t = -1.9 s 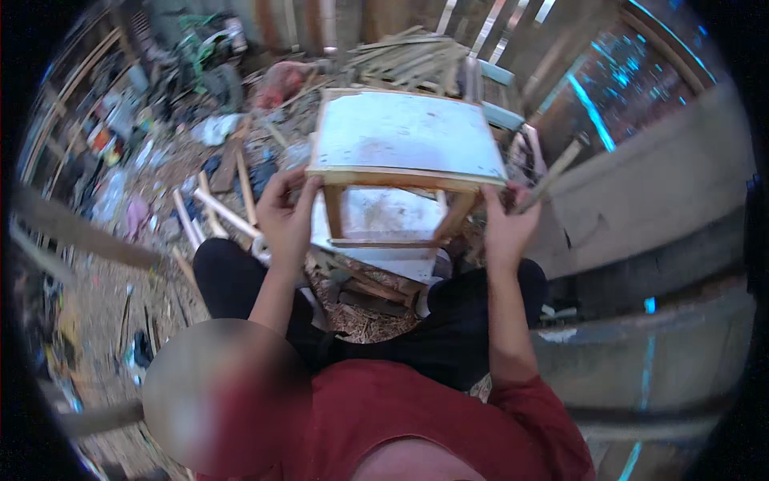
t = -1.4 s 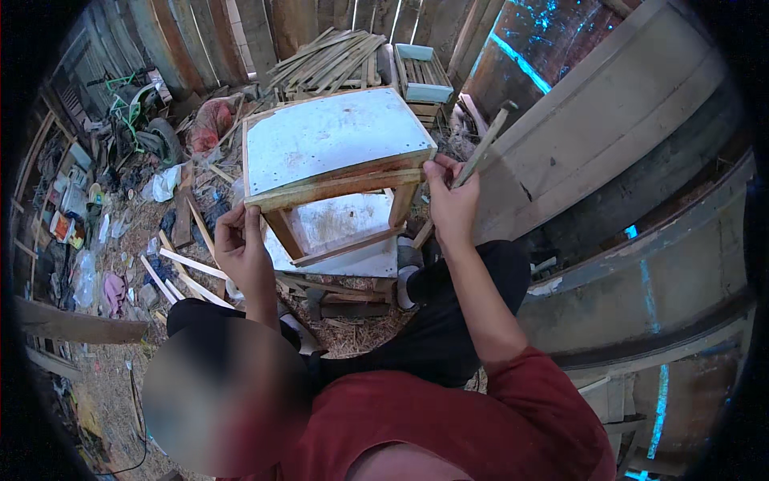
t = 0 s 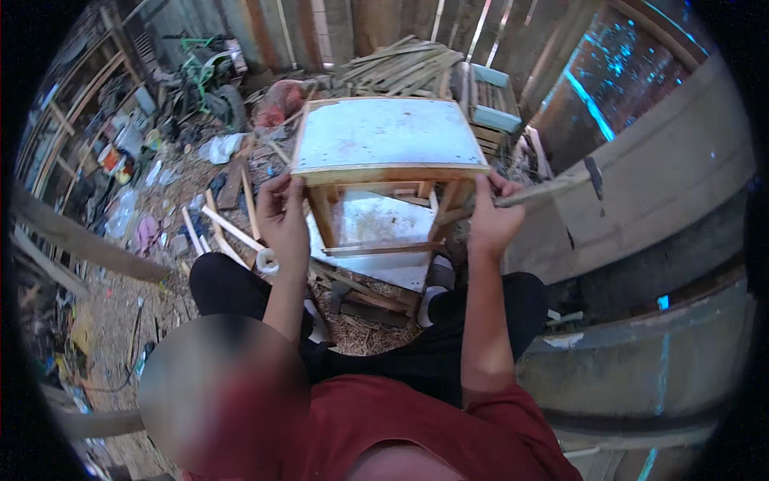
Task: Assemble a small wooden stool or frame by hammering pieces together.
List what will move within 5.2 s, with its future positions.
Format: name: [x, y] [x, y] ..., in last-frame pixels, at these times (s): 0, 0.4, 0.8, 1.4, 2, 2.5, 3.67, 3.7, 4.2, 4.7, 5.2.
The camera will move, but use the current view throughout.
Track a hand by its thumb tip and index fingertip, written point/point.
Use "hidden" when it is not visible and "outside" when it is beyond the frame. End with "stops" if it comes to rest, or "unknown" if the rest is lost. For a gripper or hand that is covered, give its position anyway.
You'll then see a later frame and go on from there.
small wooden stool with white top: [388, 168] [377, 169] [390, 169] [390, 171] [390, 170] [366, 216] [353, 252] stops
wooden strip: [390, 173] [391, 172] [392, 173] [396, 172] [400, 170] [371, 145] [364, 182] stops
hammer with wooden handle: [541, 192] [541, 191] [535, 185] [515, 175] [504, 169] [500, 160] [458, 167] [458, 167] [451, 158] [405, 149] [395, 157]
left hand: [296, 180]/[292, 175] [302, 182]/[297, 176] [297, 181]/[294, 169] [304, 184]/[300, 174] [312, 185]/[308, 176] [266, 149]/[267, 140] [306, 180]/[305, 169] [309, 182]/[306, 171] [326, 190]/[326, 171] [323, 191]/[324, 174] [317, 190]/[322, 172]
right hand: [481, 176]/[501, 192] [484, 175]/[504, 195] [481, 175]/[501, 193] [479, 169]/[497, 177] [480, 160]/[482, 166] [472, 150]/[473, 152] [428, 179]/[442, 189] [427, 179]/[441, 188] [428, 183]/[436, 177] [398, 191]/[409, 167] [400, 195]/[412, 171]

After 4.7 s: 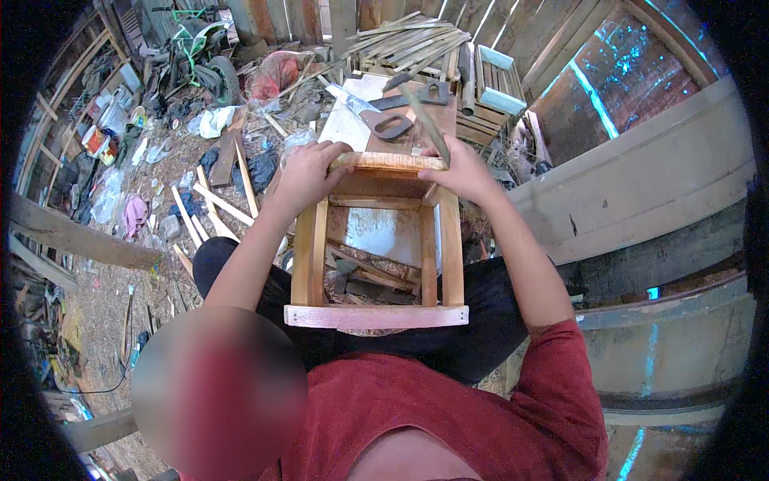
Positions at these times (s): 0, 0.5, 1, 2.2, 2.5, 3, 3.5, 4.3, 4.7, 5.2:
wooden strip: [384, 161] [383, 162] [372, 159] [382, 160] [379, 162] [384, 161] [382, 162] [388, 83] [370, 113] [387, 164]
hammer with wooden handle: [430, 130] [419, 137] [432, 134] [418, 136] [433, 130] [468, 143] [470, 147] [519, 130] [508, 126] [467, 142]
left hand: [342, 169]/[344, 152] [335, 168]/[342, 149] [308, 167]/[309, 148] [383, 166]/[379, 149] [377, 167]/[371, 156] [378, 170]/[373, 153] [377, 172]/[372, 153] [357, 107]/[346, 89] [360, 128]/[359, 106] [373, 175]/[382, 154]
right hand: [422, 173]/[433, 149] [423, 177]/[435, 152] [429, 173]/[439, 150] [421, 174]/[434, 151] [433, 166]/[446, 145] [447, 181]/[451, 163] [447, 179]/[452, 165] [475, 148]/[486, 134] [470, 151]/[481, 137] [450, 179]/[457, 160]

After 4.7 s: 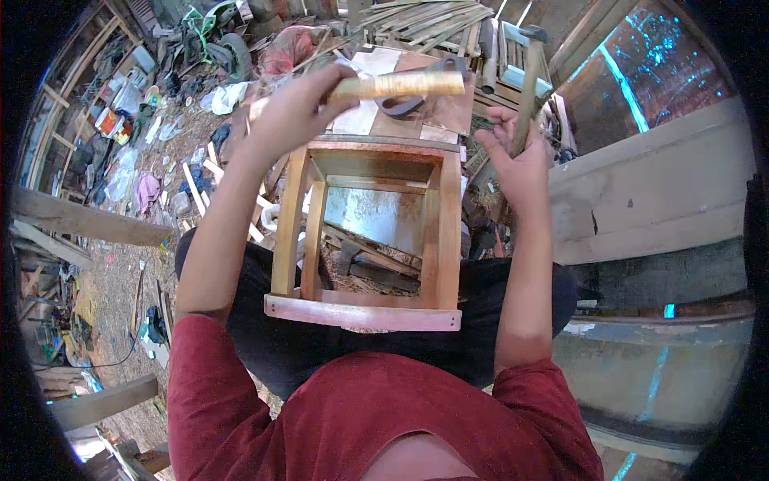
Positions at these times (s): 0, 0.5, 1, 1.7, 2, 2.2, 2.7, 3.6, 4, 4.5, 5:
wooden strip: [363, 88] [386, 144] [386, 142] [387, 141] [384, 140] stops
hammer with wooden handle: [525, 106] [478, 121] [490, 127] [501, 135] [493, 135] [494, 134] [485, 131] [462, 106] stops
left hand: [351, 104]/[351, 80] [371, 155]/[381, 133] [399, 155]/[411, 130] [397, 153]/[398, 134] [397, 154]/[396, 134] [402, 155]/[399, 133] [390, 153]/[397, 133] [333, 155]/[339, 126] [320, 153]/[325, 129] stops
right hand: [479, 132]/[494, 117] [458, 163]/[466, 141] [460, 163]/[466, 144] [461, 162]/[486, 165] [456, 165]/[480, 165] [456, 163]/[462, 144] [455, 161]/[464, 144] [440, 148]/[457, 137] [445, 149]/[461, 142] [442, 148]/[461, 145] [441, 149]/[455, 141]

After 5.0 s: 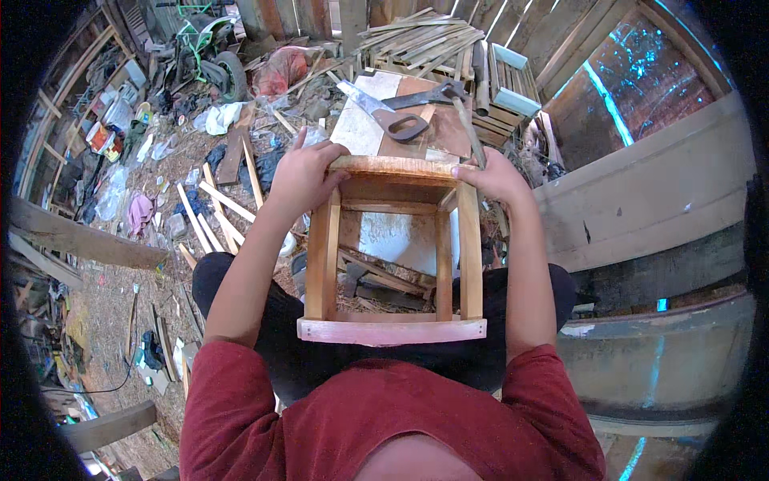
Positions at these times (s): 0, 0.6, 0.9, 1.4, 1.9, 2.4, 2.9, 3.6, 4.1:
hammer with wooden handle: [472, 138] [464, 132] [456, 119] [365, 121] [375, 128] [381, 130] [394, 131] [424, 127] [415, 128]
left hand: [343, 173]/[343, 155] [339, 175]/[351, 161] [337, 175]/[352, 162] [342, 172]/[349, 165] [321, 168]/[317, 145] [318, 171]/[321, 155] [314, 178]/[324, 170] [307, 169]/[324, 159] [353, 170]/[349, 148]
right hand: [453, 173]/[463, 165] [452, 171]/[460, 158] [447, 165]/[467, 142] [379, 167]/[385, 148] [380, 174]/[386, 157] [382, 174]/[387, 157] [389, 175]/[393, 158] [406, 174]/[410, 158] [397, 177]/[402, 161]

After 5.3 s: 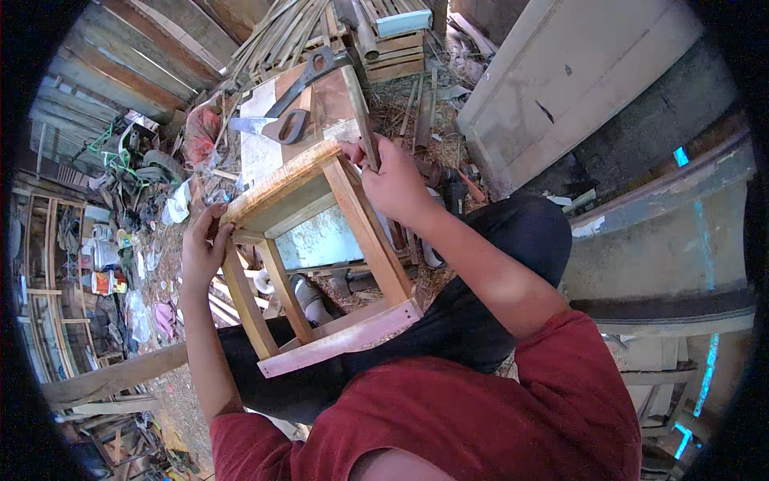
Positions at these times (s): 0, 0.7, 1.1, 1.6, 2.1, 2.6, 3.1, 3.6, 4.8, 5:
wooden strip: [280, 178] [278, 181] [279, 181] [281, 179] [275, 181] [272, 184] [272, 182] [286, 163] stops
hammer with wooden handle: [362, 120] [369, 118] [369, 117] [363, 106] [240, 168] [239, 167] [235, 160] [175, 259] [284, 259] [289, 262]
left hand: [226, 227]/[222, 209] [228, 230]/[221, 213] [230, 228]/[222, 213] [235, 224]/[226, 210] [239, 220]/[234, 206] [235, 227]/[230, 213] [226, 217]/[219, 205] [118, 326]/[117, 320] [279, 281]/[279, 280] [278, 286]/[276, 284]
right hand: [366, 164]/[363, 160] [366, 170]/[364, 161] [366, 171]/[362, 161] [361, 145]/[366, 135] [273, 193]/[265, 174] [276, 189]/[270, 174] [261, 177]/[254, 158] [167, 280]/[170, 269] [285, 272]/[288, 259] [290, 276]/[293, 267]

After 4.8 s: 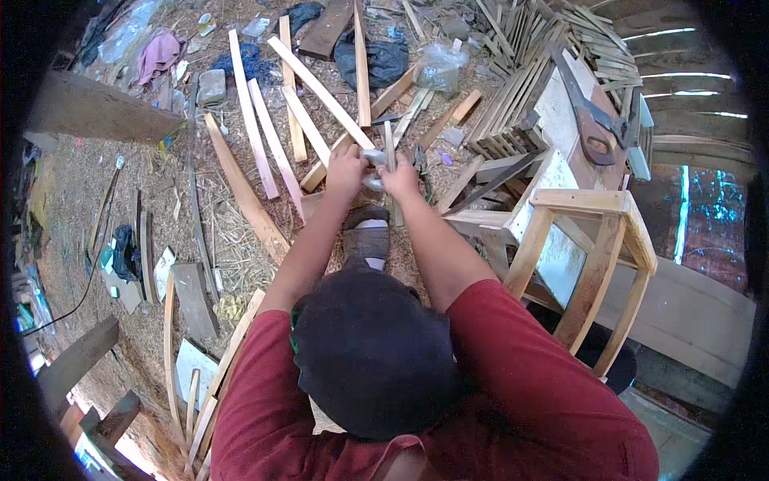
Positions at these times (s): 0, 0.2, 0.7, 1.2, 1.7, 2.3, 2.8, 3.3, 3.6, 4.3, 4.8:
wooden strip: [640, 228] [640, 228] [640, 228] [640, 228] [640, 228] [628, 224] [623, 222] [622, 222] [623, 222] [616, 214] [618, 215]
hammer with wooden handle: [390, 156] [389, 164] [392, 167] [393, 152] [576, 42] [675, 254] [676, 267] [673, 273] [671, 273] [662, 272] [660, 277]
small metal nail: hidden hidden hidden hidden hidden [673, 217] [639, 226] stops
left hand: [367, 170]/[365, 168] [362, 175]/[361, 170] [370, 170]/[372, 168] [367, 157]/[365, 153] [480, 6]/[478, 3] [668, 226]/[666, 220] [639, 224]/[642, 220] [634, 221]/[639, 217] [635, 222]/[639, 218] [631, 224]/[652, 200] [634, 225]/[650, 204]
right hand: [378, 168]/[391, 160] [376, 176]/[385, 170] [378, 178]/[388, 171] [383, 168]/[392, 161] [541, 32]/[534, 31] [662, 258]/[661, 253] [662, 276]/[663, 269] [660, 281]/[661, 275] [656, 282]/[658, 276] [655, 296]/[650, 284] [644, 313]/[655, 292]

